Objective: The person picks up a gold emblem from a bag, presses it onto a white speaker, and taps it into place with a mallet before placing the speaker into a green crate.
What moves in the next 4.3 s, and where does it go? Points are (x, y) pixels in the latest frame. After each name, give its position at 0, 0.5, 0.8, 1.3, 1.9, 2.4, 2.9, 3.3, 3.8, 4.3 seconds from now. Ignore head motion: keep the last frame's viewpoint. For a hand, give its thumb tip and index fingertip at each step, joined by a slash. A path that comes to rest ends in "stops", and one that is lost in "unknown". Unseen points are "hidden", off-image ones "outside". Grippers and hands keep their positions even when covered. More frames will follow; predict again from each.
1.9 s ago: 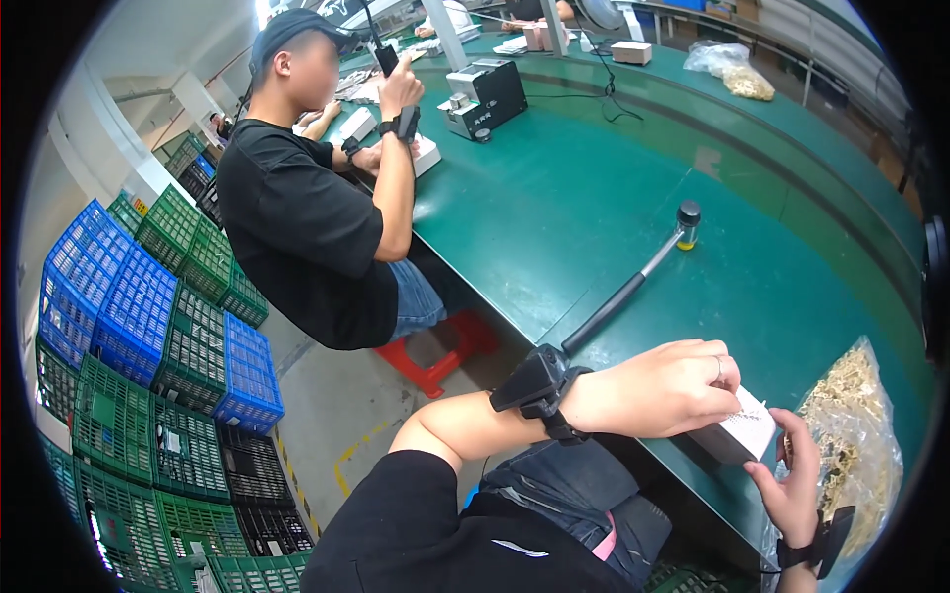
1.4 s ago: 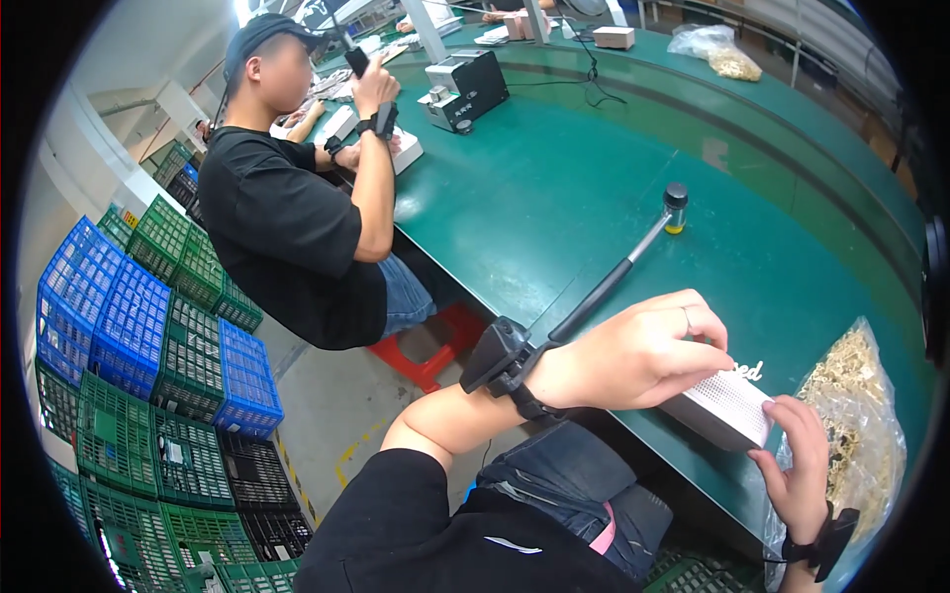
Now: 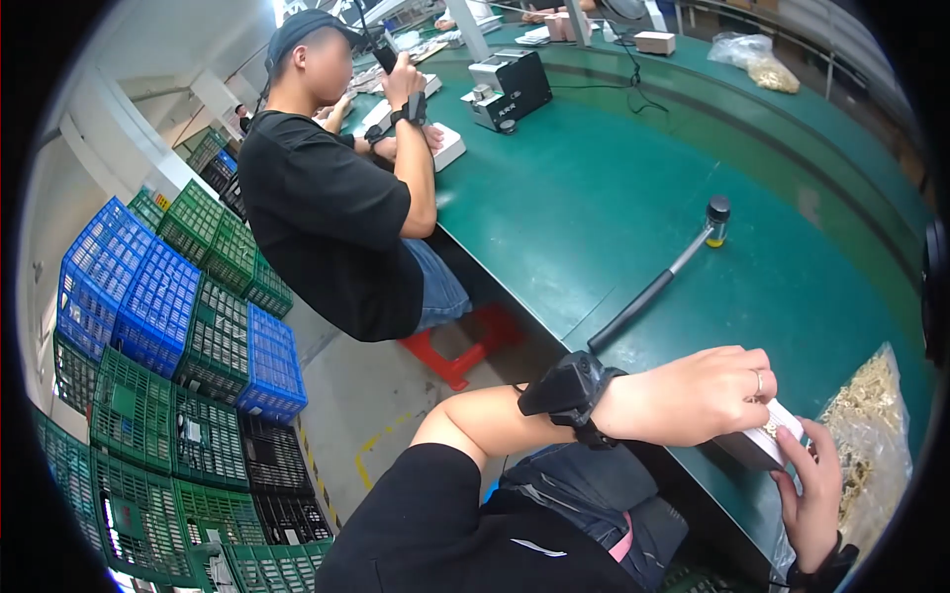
white speaker: (760, 436) (760, 438) (750, 421) (804, 382) (809, 386) (811, 382) (810, 393) (797, 389) stops
gold "Blessed" emblem: (769, 424) (773, 423) (816, 375) stops
mallet with black and yellow head: (663, 277) (663, 277) (663, 277) (652, 257) (708, 336) (705, 313) (740, 357) (782, 395) (763, 393) (760, 376)
left hand: (738, 424)/(755, 419) (713, 471)/(779, 412) (707, 427)/(752, 353) (629, 292)/(622, 272) (628, 361)/(648, 335) (628, 353)/(645, 329) (654, 390)/(672, 361) (696, 419)/(707, 385) (693, 416)/(696, 385) (683, 409)/(685, 378)
right hand: (781, 481)/(785, 436) (785, 476)/(788, 429) (776, 474)/(803, 419) (802, 443)/(836, 398) (796, 445)/(832, 397) (798, 442)/(834, 395) (797, 446)/(833, 400) (808, 457)/(840, 412) (818, 445)/(848, 400) (814, 447)/(845, 399)

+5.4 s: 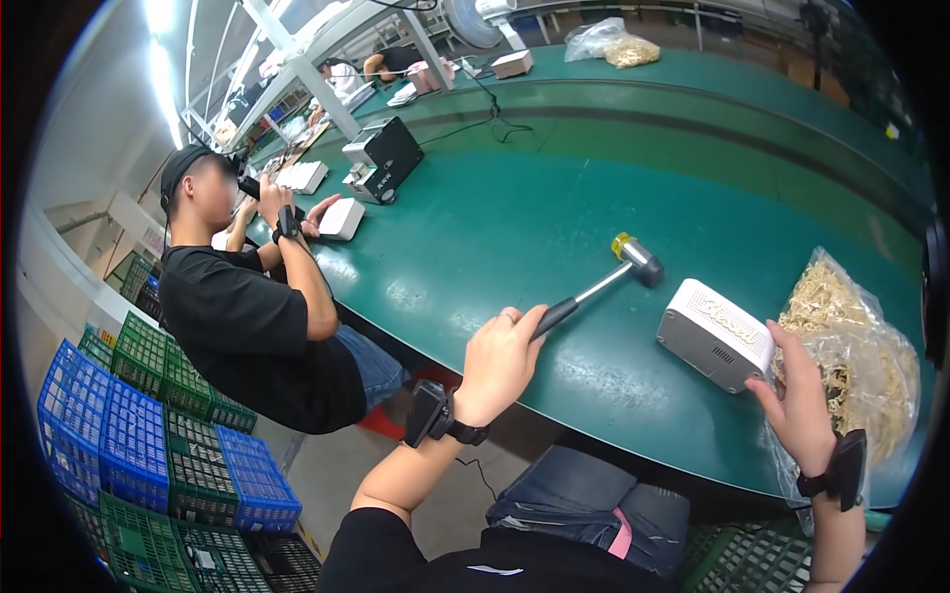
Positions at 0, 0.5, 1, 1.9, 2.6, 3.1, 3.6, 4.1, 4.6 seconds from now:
white speaker: (341, 219) (341, 219) (341, 219) (420, 229) (636, 367) (673, 389) stops
gold "Blessed" emblem: hidden hidden (727, 397) (716, 415) (749, 410) (753, 399) (742, 453) (728, 452) (705, 450)
left hand: (541, 339)/(539, 314) (609, 396)/(613, 354) (427, 291)/(387, 268) (420, 195)/(395, 189) (596, 397)/(626, 321) (656, 415)/(681, 356) (692, 480)/(721, 447) (681, 457)/(700, 440) (666, 454)/(680, 439)
right hand: (755, 388)/(772, 328) (787, 398)/(798, 360) (752, 426)/(745, 405) (750, 440)/(739, 420) (758, 419)/(742, 383) (758, 415)/(753, 380) (721, 463)/(738, 414) (717, 469)/(730, 427) (715, 461)/(725, 443)

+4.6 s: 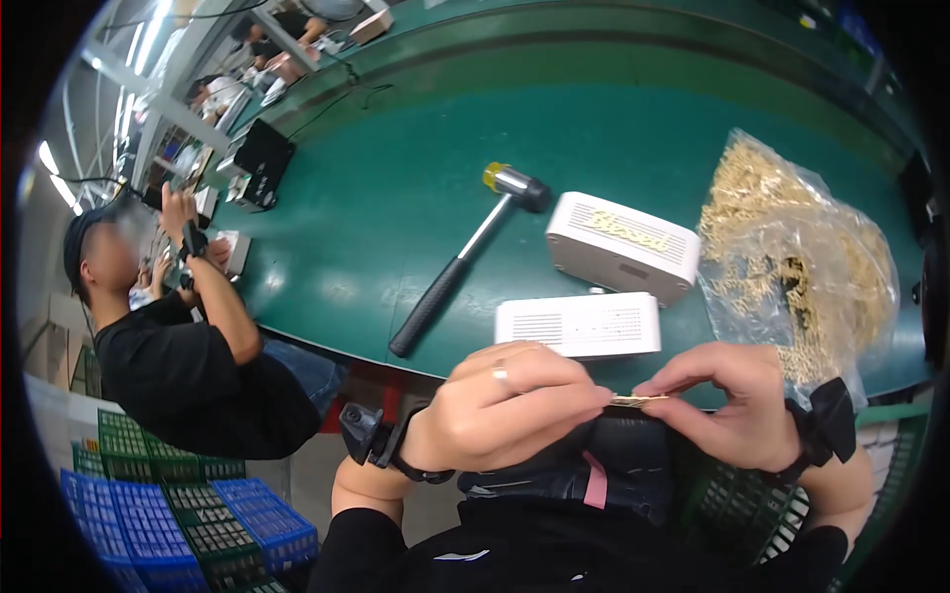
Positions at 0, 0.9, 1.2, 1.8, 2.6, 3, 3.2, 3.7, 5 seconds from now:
mallet with black and yellow head: (460, 259) (460, 259) (460, 259) (460, 259) (436, 271) (421, 383) (384, 379) (402, 384) (376, 402)
white speaker: (577, 325) (596, 328) (592, 327) stops
gold "Blessed" emblem: (634, 399) (585, 337) (590, 326) (598, 331) (584, 324) stops
left hand: (589, 410)/(595, 394) (552, 347)/(582, 302) (557, 348)/(581, 331) (560, 358)/(581, 329) (398, 335)/(404, 341) (375, 469)/(367, 474) (367, 474)/(363, 480) (377, 475)/(367, 473) (369, 488)/(378, 476)
right hand: (653, 406)/(658, 386) (652, 393)/(648, 344) (659, 391)/(646, 342) (648, 411)/(628, 336) (657, 369)/(647, 296) stops

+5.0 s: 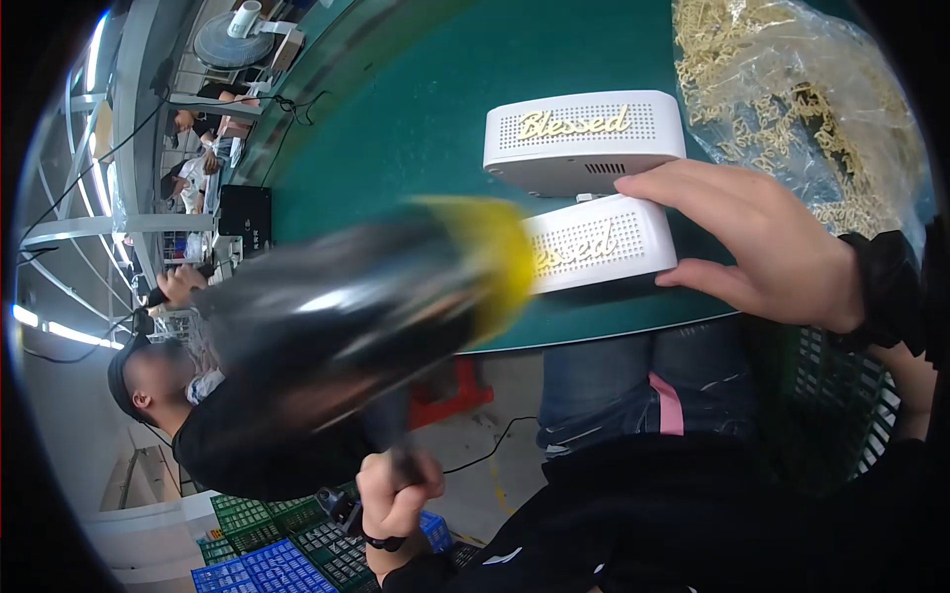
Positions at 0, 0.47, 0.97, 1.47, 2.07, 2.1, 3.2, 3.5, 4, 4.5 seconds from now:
white speaker: (583, 142) (583, 142) (583, 142) (583, 142) (596, 288) (609, 281) hidden hidden hidden hidden
gold "Blessed" emblem: (573, 123) (573, 123) (573, 123) (573, 123) (585, 288) (598, 286) hidden hidden hidden hidden
mallet with black and yellow head: (389, 408) (385, 375) (379, 317) (395, 263) stops
white speaker: (582, 245) (576, 248) (594, 248) (718, 202) (650, 169) (649, 168) hidden hidden hidden hidden
gold "Blessed" emblem: (566, 251) (566, 251) (585, 249) (732, 198) (654, 169) (656, 166) hidden hidden hidden hidden
left hand: (406, 494)/(424, 475) (384, 479)/(403, 469) (396, 414)/(404, 410) (482, 242)/(402, 165) (551, 286)/(581, 221) (561, 282)/(586, 214) (503, 273)/(493, 247) (500, 280)/(492, 255) (497, 280)/(492, 258) (529, 288)/(522, 272)
right hand: (681, 279)/(632, 186) (682, 277)/(634, 186) (704, 256)/(654, 172) (772, 125)/(739, 68) (699, 255)/(626, 173) (700, 249)/(624, 173) unknown

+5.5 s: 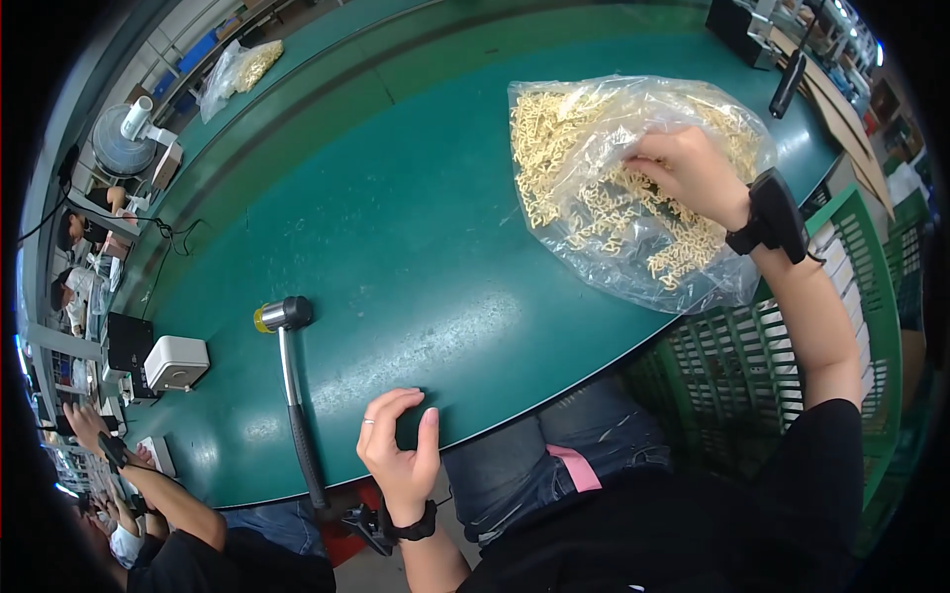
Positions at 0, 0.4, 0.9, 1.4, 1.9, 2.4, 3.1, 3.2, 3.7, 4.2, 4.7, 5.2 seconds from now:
white speaker: (177, 363) (177, 363) (177, 363) (178, 360) (220, 372) (442, 372) (449, 392) stops
gold "Blessed" emblem: hidden hidden hidden hidden (596, 299) (510, 367) (539, 404) (553, 397) hidden hidden hidden hidden
right hand: (644, 166)/(628, 151) (643, 148)/(627, 131) (637, 174)/(637, 164) (625, 228)/(645, 222) (595, 350)/(601, 341) (505, 411)/(499, 405) (533, 469)/(492, 447) (556, 467)/(525, 454) (512, 245)/(505, 258) (513, 205)/(507, 211) (509, 243)/(502, 248) (583, 339)/(564, 335)

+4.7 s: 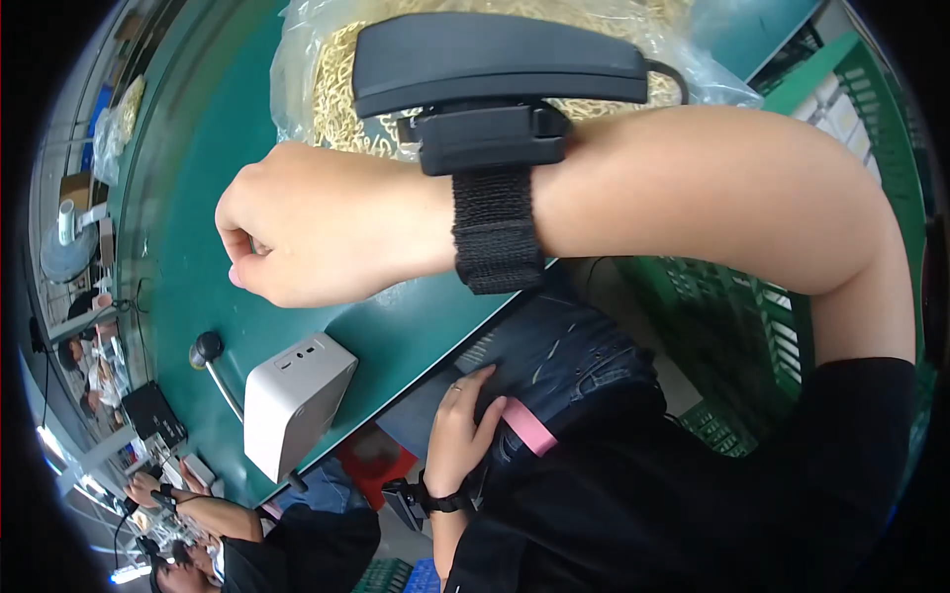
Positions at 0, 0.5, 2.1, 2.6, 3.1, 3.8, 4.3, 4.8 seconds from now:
gold "Blessed" emblem: hidden hidden (537, 233) (535, 236) (533, 239) (439, 493) (381, 552) (476, 467)
blue plastic stool: hidden (480, 391) (604, 381) (604, 381) (604, 381) (569, 364) (563, 346) (518, 337)
left hand: (501, 402)/(490, 371) (462, 408)/(445, 397) (468, 567)/(463, 550) (469, 571)/(478, 563) unknown
right hand: (254, 267)/(269, 259) (294, 412)/(293, 396) (538, 221)/(537, 212) (549, 211)/(547, 204) (523, 234)/(523, 228) (435, 486)/(433, 488) (374, 554)/(361, 554) (505, 451)/(495, 450)

